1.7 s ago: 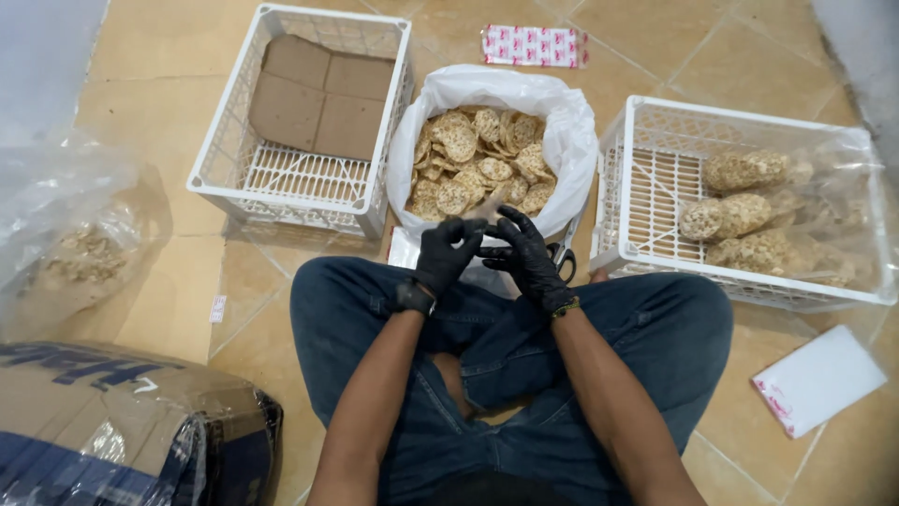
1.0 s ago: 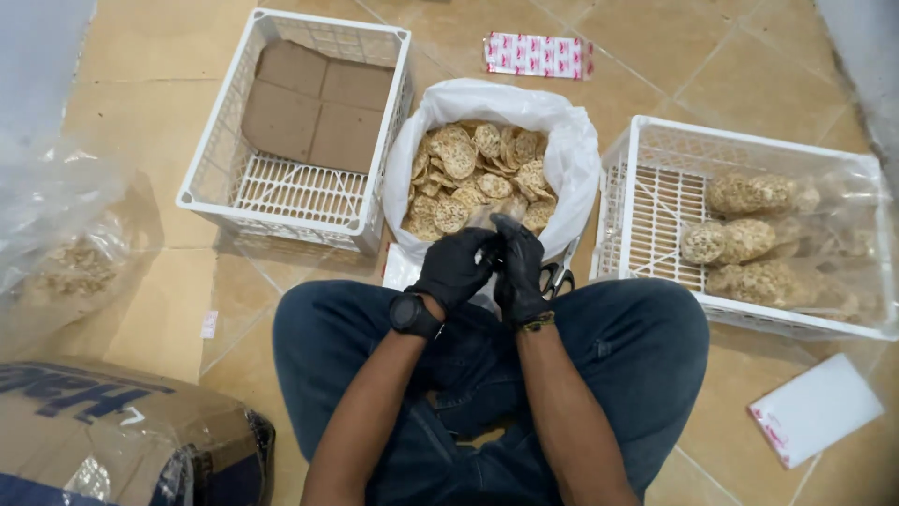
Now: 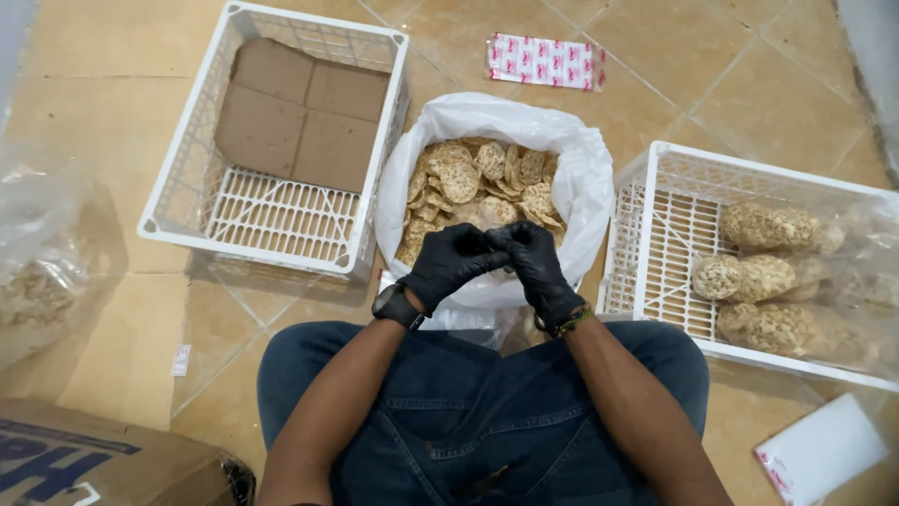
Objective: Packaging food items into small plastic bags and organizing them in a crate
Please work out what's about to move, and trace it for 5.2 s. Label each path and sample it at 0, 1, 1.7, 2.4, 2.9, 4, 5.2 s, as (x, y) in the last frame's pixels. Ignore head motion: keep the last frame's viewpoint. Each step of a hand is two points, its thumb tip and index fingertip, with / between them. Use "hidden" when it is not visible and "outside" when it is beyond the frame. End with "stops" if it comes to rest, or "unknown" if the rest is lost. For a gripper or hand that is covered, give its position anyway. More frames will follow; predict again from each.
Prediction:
left hand: (507, 259)/(492, 246) (483, 244)/(477, 239) (478, 232)/(468, 234) (484, 249)/(465, 223) (472, 248)/(450, 215) (475, 257)/(462, 208) (486, 264)/(484, 228)
right hand: (494, 235)/(499, 234) (485, 238)/(493, 226) (488, 252)/(480, 238) (482, 249)/(478, 249) (495, 260)/(473, 248) (506, 243)/(502, 227) (516, 235)/(510, 220)

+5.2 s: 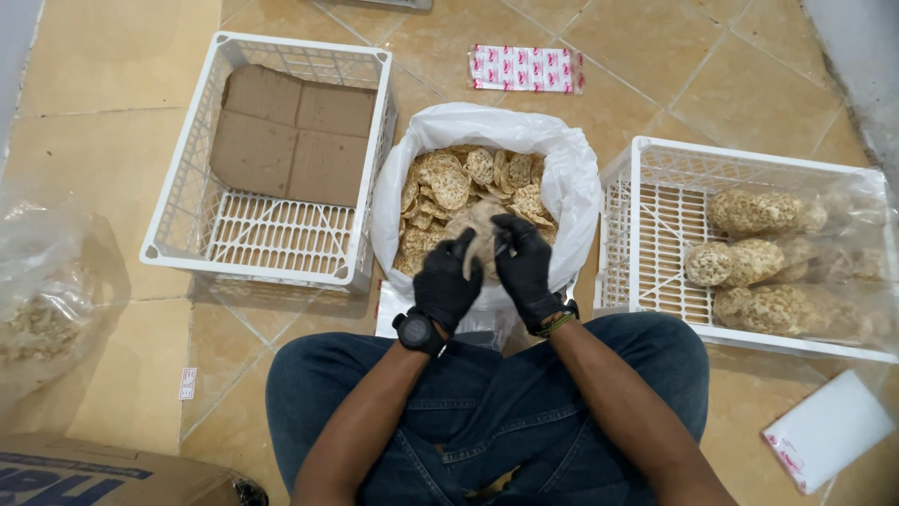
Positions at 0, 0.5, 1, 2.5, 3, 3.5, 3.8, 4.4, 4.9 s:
small clear plastic bag: (478, 231) (449, 227) (452, 216) (486, 222) (481, 213) (455, 231) (436, 256) (437, 261) (458, 249)
left hand: (477, 264)/(472, 229) (440, 239)/(439, 241) (461, 238)/(455, 243) (484, 260)/(476, 256) (468, 261)/(470, 251) (469, 296)/(462, 240) (455, 271)/(454, 235) (421, 226)/(442, 227) (447, 242)/(451, 234)
right hand: (503, 233)/(496, 219) (500, 238)/(494, 228) (474, 259)/(463, 232) (503, 242)/(491, 215) (472, 250)/(484, 215) (438, 307)/(442, 270) (438, 311)/(443, 274) (507, 365)/(510, 332) (437, 309)/(446, 285)

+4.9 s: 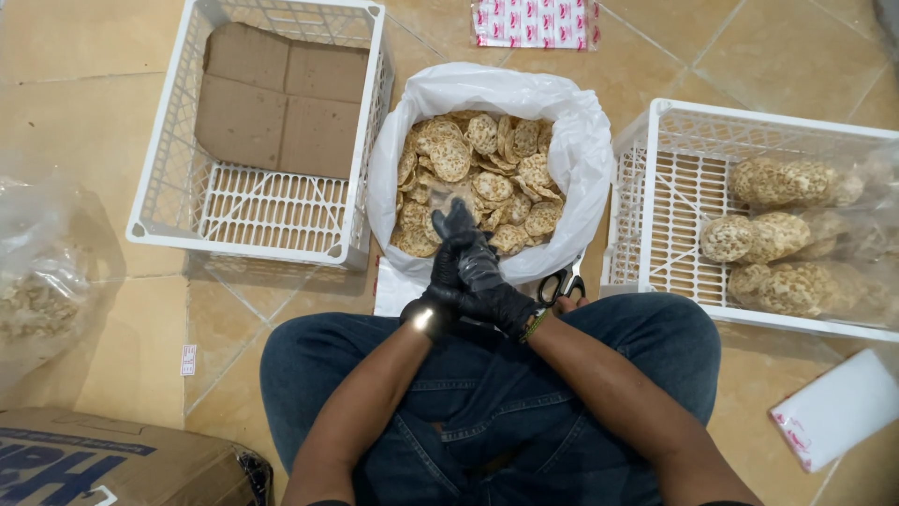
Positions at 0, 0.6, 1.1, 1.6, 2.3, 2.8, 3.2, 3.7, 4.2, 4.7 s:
small clear plastic bag: (461, 228) (444, 222) (429, 213) (422, 209) (425, 213) (430, 209) (425, 205) (432, 205) (433, 210) (429, 199)
round tempeh chip: hidden hidden hidden hidden hidden hidden hidden (492, 206) (456, 221) (434, 206)
left hand: (449, 220)/(453, 211) (413, 198)/(436, 206) (388, 197)/(413, 191) (379, 197)/(404, 184) (381, 194)/(399, 182) (378, 197)/(394, 181) (379, 198)/(399, 182) (378, 201)/(406, 182) (431, 191)/(435, 179) (403, 190)/(410, 173)
right hand: (438, 292)/(448, 267) (437, 249)/(438, 239) (459, 230)/(461, 221) (494, 217)/(490, 202) (463, 258)/(458, 226) (460, 249)/(461, 219) (479, 211)/(488, 201) (519, 201)/(529, 191) (479, 215)/(489, 206) (474, 224)/(501, 197)

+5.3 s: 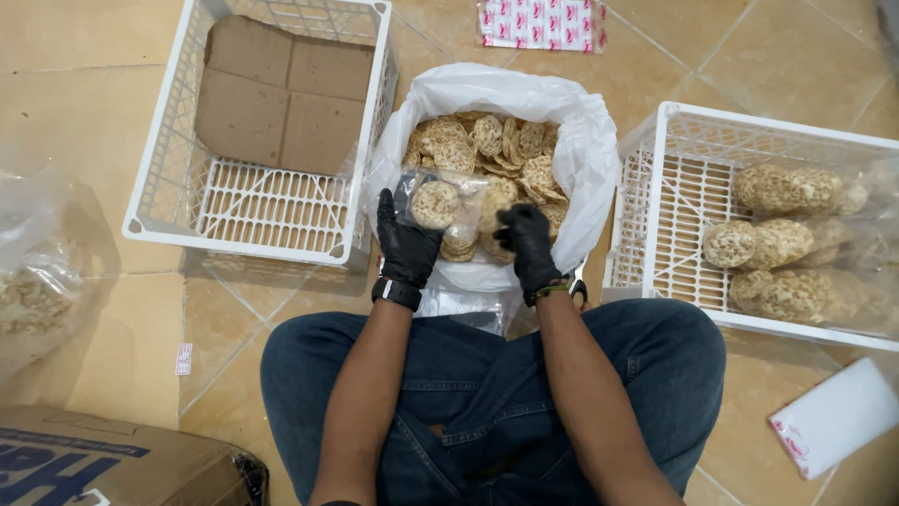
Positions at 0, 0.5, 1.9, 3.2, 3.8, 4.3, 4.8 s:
small clear plastic bag: (433, 200) (435, 200) (426, 197) (426, 197) (429, 198) (400, 184) (407, 186)
round tempeh chip: (497, 208) (485, 206) (431, 200) (426, 200) hidden hidden hidden
round tempeh chip: hidden hidden hidden (489, 197) (446, 204) (414, 188) (425, 194)
left hand: (385, 188)/(412, 176) (393, 189)/(416, 176) (394, 190)/(417, 178) (399, 190)/(416, 180) (404, 190)/(419, 175) (378, 187)/(390, 166) (391, 191)/(407, 174)
right hand: (497, 211)/(507, 212) (495, 223)/(510, 204) (450, 258)/(453, 227) (503, 208)/(513, 201) (472, 211)/(477, 202) (471, 223)/(473, 211) (421, 268)/(425, 242)

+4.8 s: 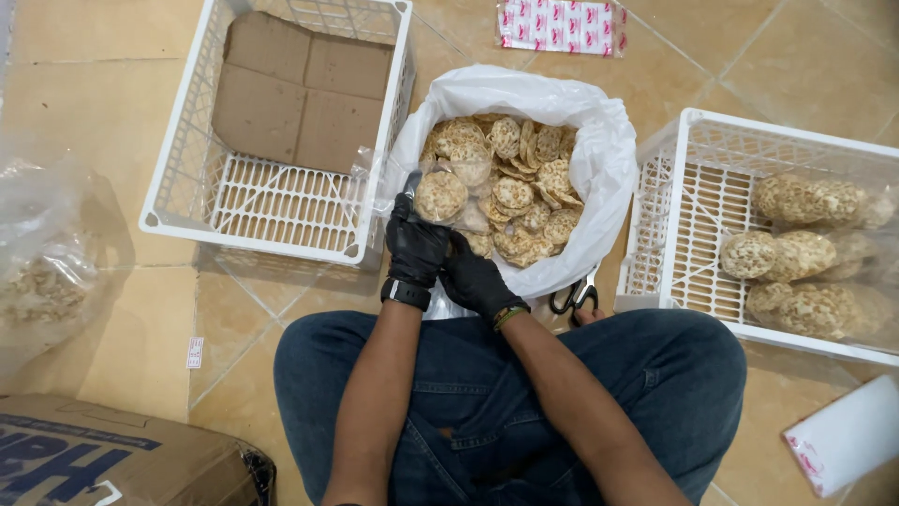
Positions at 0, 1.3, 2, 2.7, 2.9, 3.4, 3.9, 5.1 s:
small clear plastic bag: (421, 187) (436, 193) (457, 206) (473, 202) (473, 202) (466, 214) (465, 211) (468, 195)
round tempeh chip: hidden (507, 207) (464, 209) (456, 200) (449, 200) (429, 212) (428, 209) (417, 206)
left hand: (405, 192)/(422, 175) (409, 186)/(426, 174) (424, 193)/(441, 179) (412, 186)/(435, 175) (419, 185)/(438, 174) (402, 191)/(411, 176) (404, 191)/(425, 185) (395, 190)/(403, 183)
right hand: (433, 271)/(438, 244) (525, 213)/(531, 200) (492, 214)/(500, 202) (497, 221)/(504, 212) (492, 224)/(502, 215) (507, 217)/(511, 208) (504, 231)/(505, 202) (544, 169)/(545, 158)

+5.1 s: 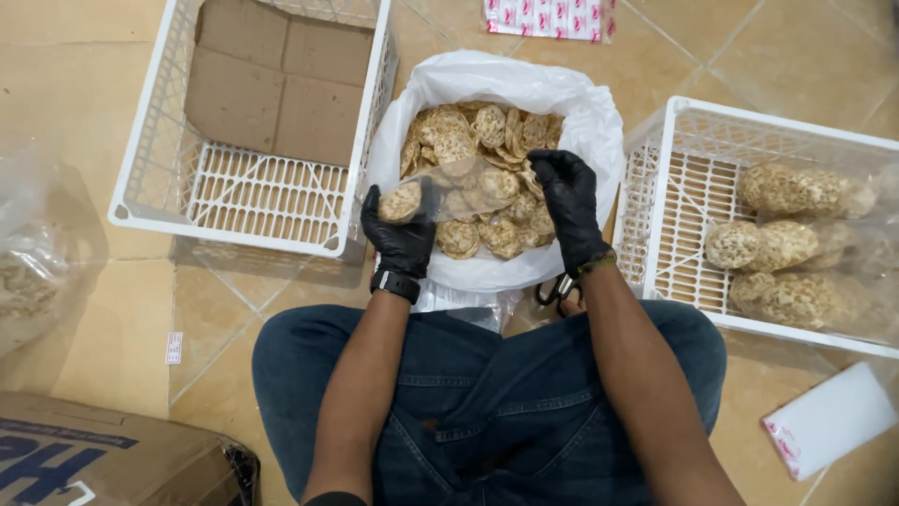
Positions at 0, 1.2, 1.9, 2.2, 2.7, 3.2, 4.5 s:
round tempeh chip: hidden hidden (507, 184) (535, 177) (510, 193) (471, 201) (440, 189)
left hand: (376, 185)/(386, 177) (370, 190)/(396, 178) (391, 184)/(405, 176) (390, 187)/(402, 176) (389, 190)/(401, 180) (392, 188)/(410, 176) (383, 186)/(399, 173)
right hand: (530, 163)/(531, 151) (455, 240)/(452, 210) (516, 177)/(526, 160) (558, 174)/(550, 159) (520, 190)/(528, 162) (493, 203)/(499, 192) (506, 221)/(510, 184)

